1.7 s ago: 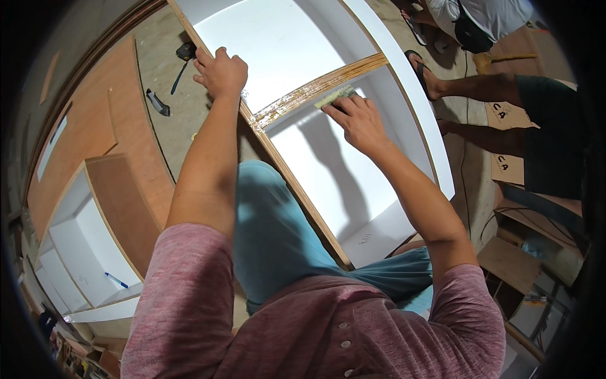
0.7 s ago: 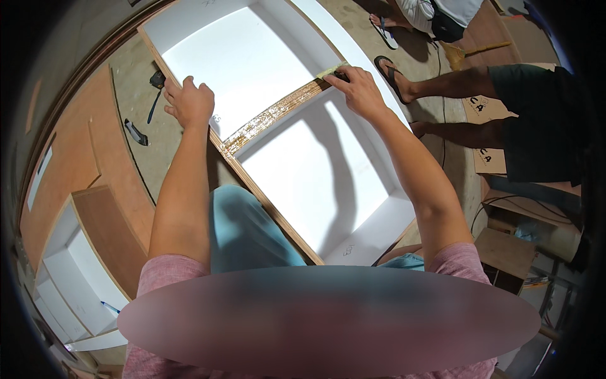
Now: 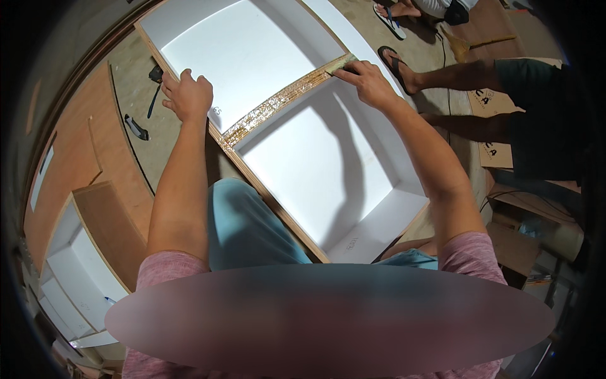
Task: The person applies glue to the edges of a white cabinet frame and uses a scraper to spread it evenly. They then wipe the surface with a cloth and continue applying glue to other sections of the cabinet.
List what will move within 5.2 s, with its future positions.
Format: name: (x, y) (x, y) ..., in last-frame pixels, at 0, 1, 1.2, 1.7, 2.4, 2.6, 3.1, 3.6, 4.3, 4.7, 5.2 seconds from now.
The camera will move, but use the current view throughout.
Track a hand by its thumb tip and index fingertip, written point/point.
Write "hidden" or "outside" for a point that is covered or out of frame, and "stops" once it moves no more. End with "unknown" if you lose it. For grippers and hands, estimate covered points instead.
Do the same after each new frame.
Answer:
black glue scraper with yellow-coated edge: (342, 64) (469, 174) (478, 174) (480, 176) (480, 174) (479, 174) (477, 174) (475, 174) (351, 65) (329, 64) (341, 80)
left hand: (198, 78)/(187, 72) (198, 61)/(177, 65) (255, 25)/(248, 21) (328, 19)/(307, 27) (350, 27)/(321, 25) (344, 31)/(313, 30) (330, 23)/(304, 25) (346, 26)/(318, 20) (238, 78)/(243, 74) (215, 78)/(222, 69) (207, 78)/(212, 69)
right hand: (361, 83)/(337, 74) (482, 190)/(484, 167) (492, 192)/(492, 169) (491, 194)/(492, 173) (490, 192)/(492, 169) (489, 192)/(492, 170) (487, 190)/(489, 169) (487, 189)/(488, 167) (365, 80)/(346, 68) (347, 76)/(328, 65) (361, 92)/(341, 86)

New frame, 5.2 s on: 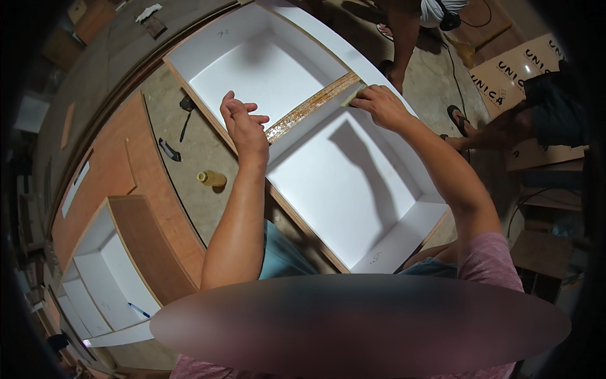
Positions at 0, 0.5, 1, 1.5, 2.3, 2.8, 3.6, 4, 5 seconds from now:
black glue scraper with yellow-coated edge: (352, 98) (416, 120) (414, 119) (454, 197) (453, 264) hidden hidden hidden hidden
left hand: (226, 99)/(233, 94) (245, 93)/(252, 87) (242, 100)/(254, 92) (389, 156)/(378, 152) (248, 267)/(310, 233) unknown
right hand: (373, 106)/(353, 103) (424, 130)/(413, 112) (425, 121)/(414, 111) (471, 195)/(457, 179) (450, 254)/(434, 240) unknown

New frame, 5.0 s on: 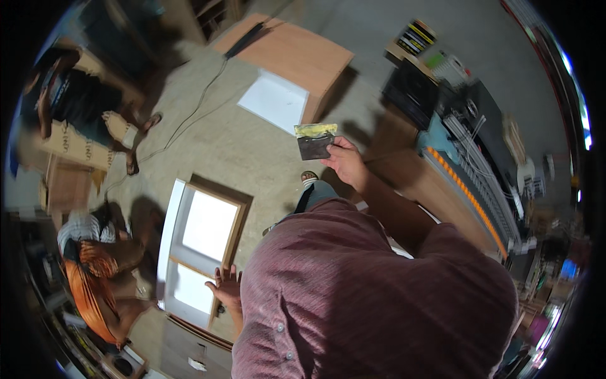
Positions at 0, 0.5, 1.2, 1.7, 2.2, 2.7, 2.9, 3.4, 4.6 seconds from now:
black glue scraper with yellow-coated edge: (315, 141) (389, 144) (343, 61) (332, 63) (342, 51) stops
light blue cloth: (436, 135) (436, 135) (436, 135) (436, 135) (436, 135) (436, 135) (436, 135) (432, 127) (287, 146)
left hand: (203, 283)/(216, 268) (201, 194)/(220, 184) (252, 291)/(255, 277) (262, 301)/(267, 290) (245, 268)/(252, 261) (256, 151)/(273, 150) (284, 108)/(302, 110) (337, 77)/(349, 87) (266, 149)/(278, 129)
right hand: (327, 146)/(326, 142) (389, 153)/(388, 148) (335, 75)/(338, 74) (329, 74)/(327, 72) (327, 76)/(328, 76) (381, 154)/(380, 150) (425, 151)/(427, 151) (428, 142)/(432, 142) (266, 131)/(274, 130)

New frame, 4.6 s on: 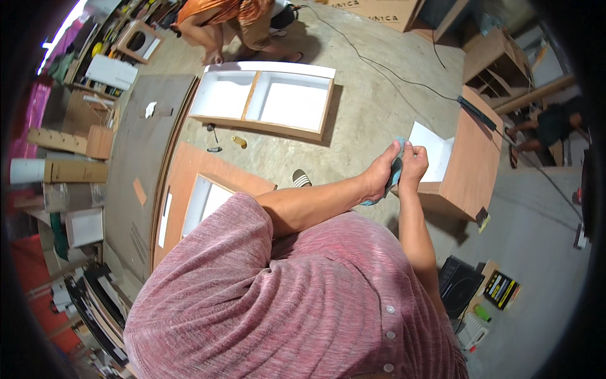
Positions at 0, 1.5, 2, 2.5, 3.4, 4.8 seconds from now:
black glue scraper with yellow-coated edge: (483, 220) (483, 220) (483, 220) (483, 220) (483, 220) (459, 144)
light blue cloth: (397, 163) (313, 65) (364, 50) (411, 214) (415, 333) hidden
left hand: (394, 141)/(412, 152) (292, 54)/(313, 63) (317, 31)/(331, 51) (389, 73)/(397, 98) (368, 131)/(361, 132) (314, 134)/(311, 138)
right hand: (407, 143)/(408, 151) (317, 68)/(322, 64) (362, 55)/(371, 56) (402, 217)/(406, 223) (437, 303)/(440, 304) (462, 156)/(465, 152)

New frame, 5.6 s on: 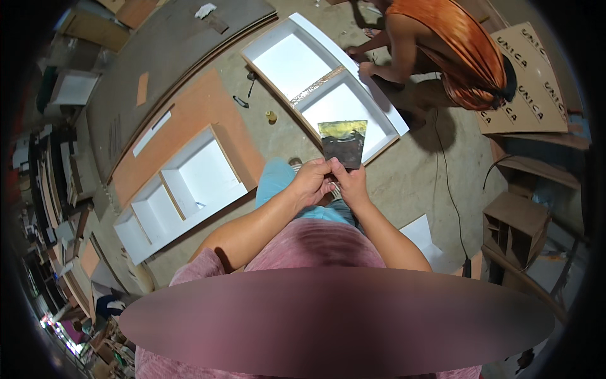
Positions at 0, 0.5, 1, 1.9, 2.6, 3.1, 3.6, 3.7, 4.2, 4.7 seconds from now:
black glue scraper with yellow-coated edge: (343, 143) (310, 116) (298, 111) (302, 110) (301, 111) (300, 111) (301, 109) (302, 112) (300, 121) (318, 116)
left hand: (334, 162)/(339, 166) (290, 153)/(298, 161) (282, 146)/(289, 152) (287, 148)/(293, 153) (288, 148)/(293, 154) (289, 150)/(295, 156) (290, 151)/(295, 158) (289, 151)/(295, 158) (289, 153)/(296, 161) (262, 137)/(285, 135)
right hand: (333, 162)/(334, 155) (309, 126)/(316, 125) (305, 120)/(306, 116) (310, 116)/(307, 112) (309, 117)/(304, 113) (308, 115)/(304, 113) (310, 115)/(305, 113) (310, 119)/(306, 117) (308, 126)/(303, 123) (324, 130)/(325, 118)

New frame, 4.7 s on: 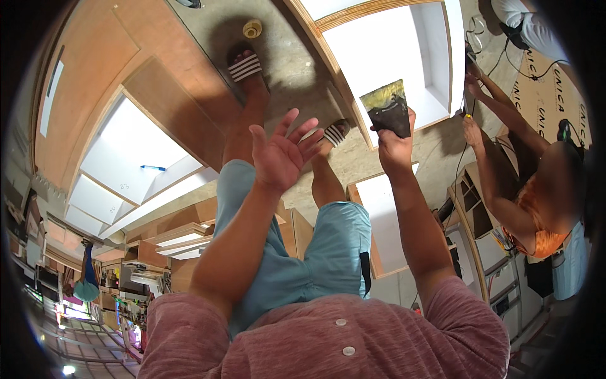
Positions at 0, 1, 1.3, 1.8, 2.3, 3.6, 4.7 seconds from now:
black glue scraper with yellow-coated edge: (387, 108) (481, 234) (488, 278) (456, 286) (453, 323) (409, 341) (367, 326)
left hand: (247, 124)/(296, 112) (388, 298)/(437, 292) (405, 333)/(447, 345) (246, 260)/(226, 241) (241, 231)/(224, 198) (295, 132)/(272, 116) (423, 349)/(406, 354)
right hand: (383, 131)/(393, 104) (464, 249)/(482, 226) (472, 287)/(491, 275) (448, 293)/(461, 284) (454, 319)/(457, 320) (400, 347)/(403, 343) (361, 327)/(361, 328)

